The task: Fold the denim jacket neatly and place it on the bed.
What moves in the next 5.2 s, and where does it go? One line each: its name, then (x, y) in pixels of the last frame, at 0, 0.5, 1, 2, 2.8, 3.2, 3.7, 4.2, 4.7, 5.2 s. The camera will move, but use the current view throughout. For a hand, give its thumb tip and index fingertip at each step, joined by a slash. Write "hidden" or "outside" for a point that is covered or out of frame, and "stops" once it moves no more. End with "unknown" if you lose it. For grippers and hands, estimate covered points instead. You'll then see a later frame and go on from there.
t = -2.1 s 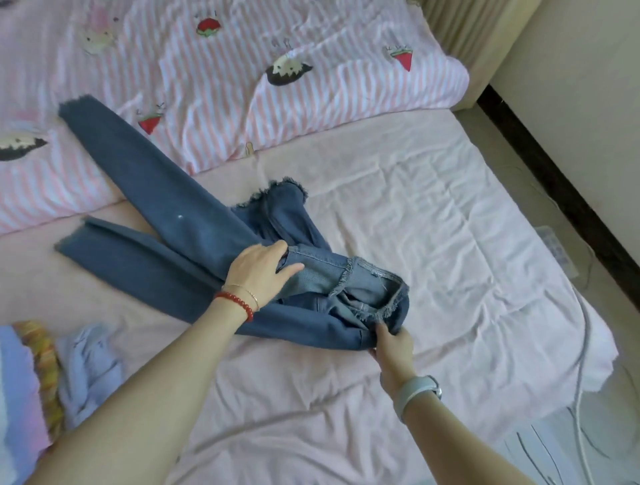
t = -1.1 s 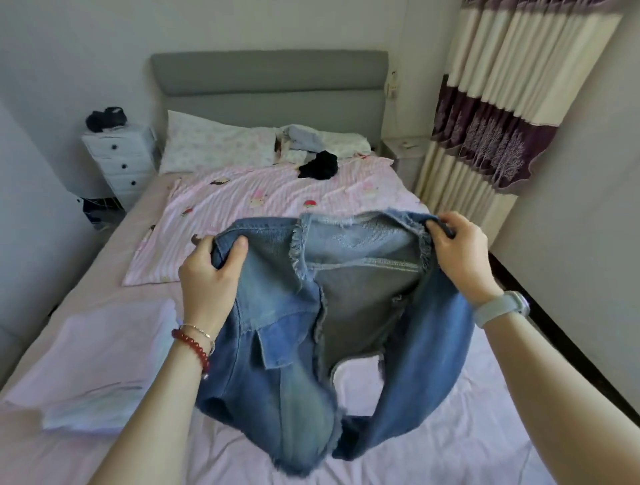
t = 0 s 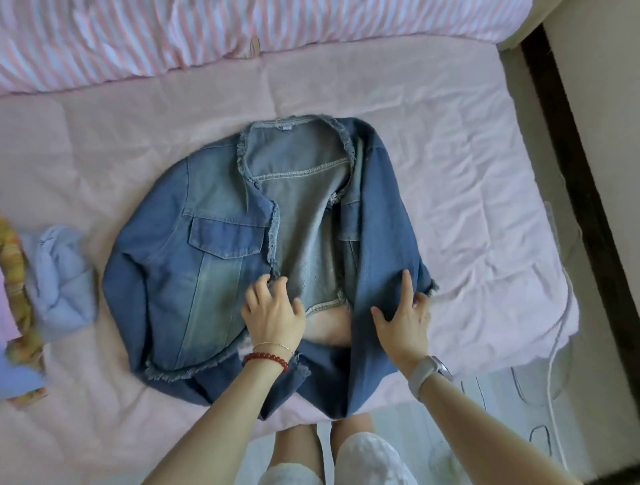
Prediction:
blue denim jacket: (275, 255) (307, 247) (364, 193) (338, 232) (310, 246) (309, 240) (314, 243) (289, 258) (296, 249) (268, 262)
left hand: (294, 301)/(282, 281) (410, 222)/(405, 190) (456, 170)/(446, 174) (380, 215)/(378, 224) (290, 352)/(278, 321) (262, 340)/(270, 331) (182, 366)/(182, 370) (23, 411)/(13, 413) (174, 342)/(151, 331) (173, 350)/(162, 370)
right hand: (376, 307)/(404, 271) (538, 196)/(554, 179) (540, 240)/(530, 242) (422, 276)/(425, 278) (365, 348)/(354, 322) (350, 317)/(335, 312) (265, 416)/(261, 380) (213, 361)/(201, 335) (263, 273)/(284, 257) (256, 211)/(260, 206)

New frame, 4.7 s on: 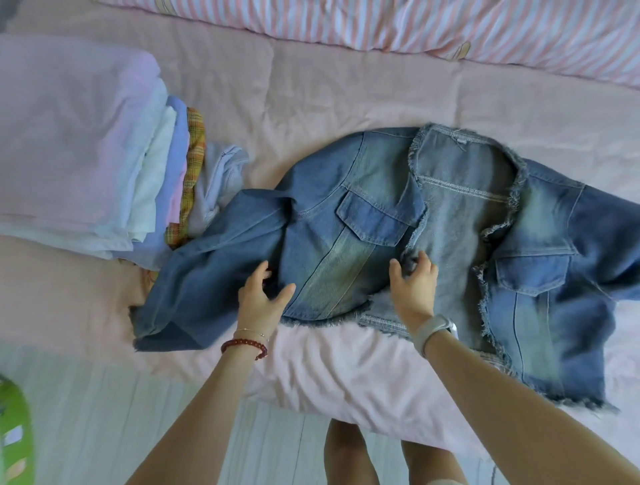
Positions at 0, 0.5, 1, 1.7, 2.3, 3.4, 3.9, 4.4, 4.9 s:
blue denim jacket: (440, 250) (419, 249) (432, 256) (433, 260) (431, 278) (471, 256) (478, 248) (483, 254) (510, 242)
left hand: (290, 286)/(271, 268) (291, 292)/(275, 306) (186, 290)/(172, 291) (270, 339)/(257, 347) (128, 274)/(121, 272) (317, 171)/(323, 177) (358, 149)/(333, 159) (496, 233)/(498, 204) outside
right hand: (393, 259)/(413, 254) (429, 196)/(430, 194) (295, 255)/(296, 248) (333, 302)/(338, 300) (272, 277)/(272, 266) (442, 279)/(434, 280) (557, 265)/(564, 273) outside/(639, 278) outside

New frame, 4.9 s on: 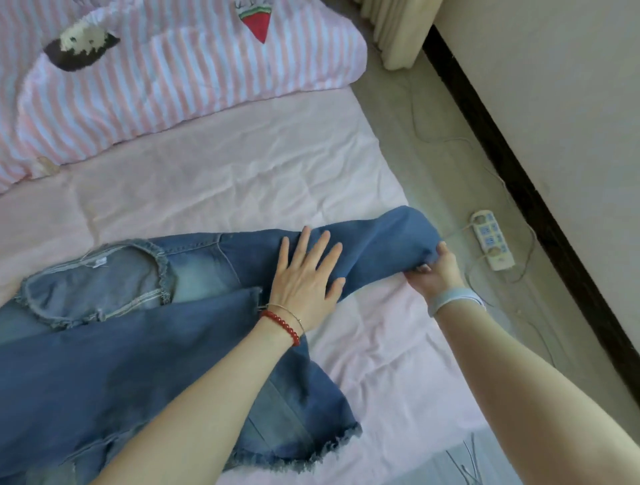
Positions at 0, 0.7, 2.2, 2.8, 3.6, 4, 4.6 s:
blue denim jacket: (170, 345) (161, 356) (103, 405) (52, 425) (96, 399) (130, 380) (129, 393)
left hand: (339, 276)/(335, 242) (252, 227)/(258, 221) outside outside outside outside (140, 438)/(130, 388)
right hand: (429, 237)/(419, 239) (423, 217)/(415, 217) (222, 361)/(217, 345) (101, 345)/(103, 353) (104, 373)/(79, 343) (90, 403)/(75, 372) (42, 368)/(94, 280)

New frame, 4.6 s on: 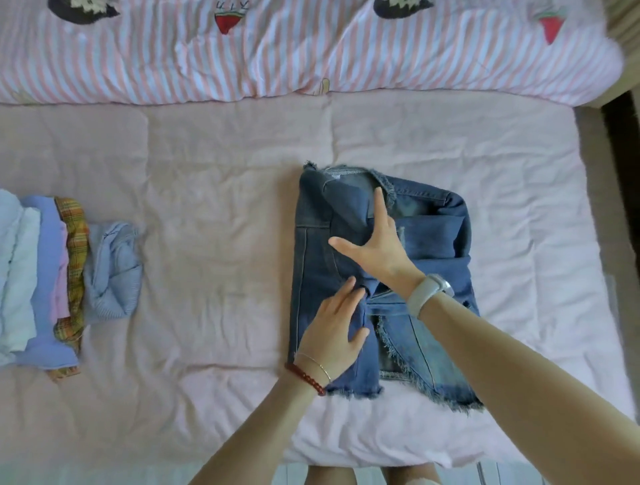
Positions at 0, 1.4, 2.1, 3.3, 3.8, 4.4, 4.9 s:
blue denim jacket: (375, 285) (387, 289) (410, 276) (419, 281) (426, 287) (423, 291) (421, 288)
left hand: (368, 323)/(364, 283) (358, 292)/(346, 271) (469, 305)/(467, 276) (384, 324)/(344, 300) (413, 332)/(403, 280) (427, 323)/(430, 288) (410, 325)/(417, 293)
right hand: (329, 238)/(373, 189) (352, 188)/(351, 197) (476, 195)/(464, 182) (481, 322)/(487, 305) (492, 322)/(510, 280) (421, 209)/(422, 176) (430, 203)/(431, 193)

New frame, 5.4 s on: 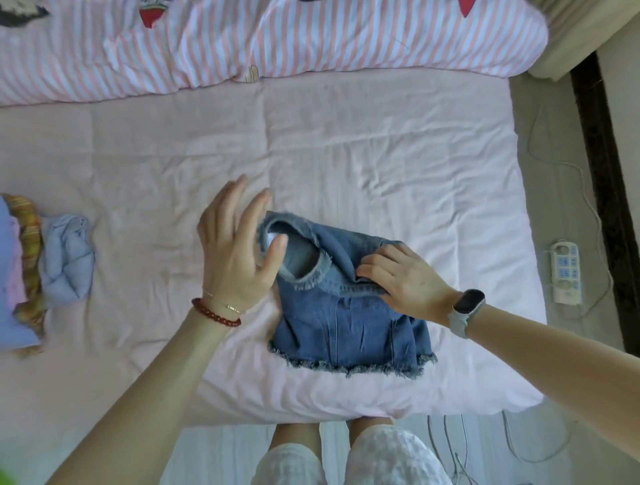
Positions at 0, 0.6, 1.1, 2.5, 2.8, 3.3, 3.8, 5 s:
blue denim jacket: (345, 295) (350, 333) (347, 330) (323, 332) (144, 331) outside outside outside
left hand: (280, 227)/(264, 192) (323, 365)/(331, 343) (333, 368)/(318, 306) (275, 312)/(260, 294) (23, 325)/(17, 308) outside outside outside
right hand: (380, 277)/(358, 265) (388, 371)/(375, 360) (355, 324)/(348, 292) (365, 310)/(378, 289) (178, 304)/(200, 267) outside outside outside/(8, 247)

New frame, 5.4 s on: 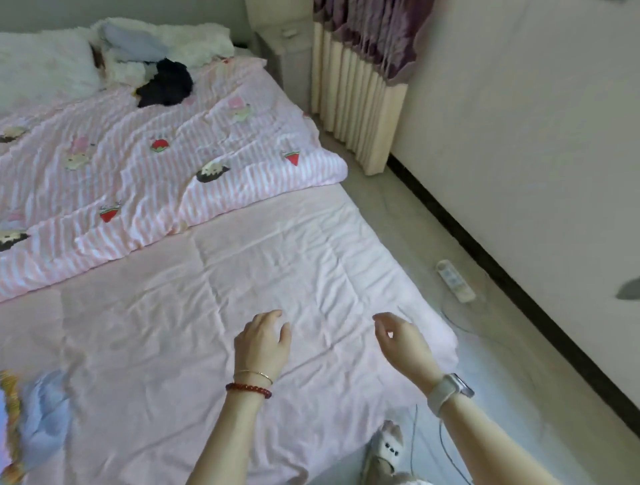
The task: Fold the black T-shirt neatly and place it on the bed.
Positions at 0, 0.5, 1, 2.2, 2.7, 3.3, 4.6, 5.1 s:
black T-shirt: (166, 84) (166, 84) (166, 84) (166, 84) (170, 88) (189, 85) (224, 108) (224, 123)
left hand: (284, 320)/(278, 306) (466, 226)/(459, 217) (452, 135)/(445, 133) (247, 45)/(235, 49) (183, 67)/(165, 74) (183, 75)/(184, 76) (252, 122)/(259, 122) (213, 153)/(214, 158)
right hand: (378, 321)/(371, 319) (556, 254)/(544, 261) (519, 133)/(514, 143) (270, 23)/(260, 29) (202, 50)/(194, 52) (201, 67)/(202, 61) (232, 89)/(233, 95) (204, 116)/(200, 119)

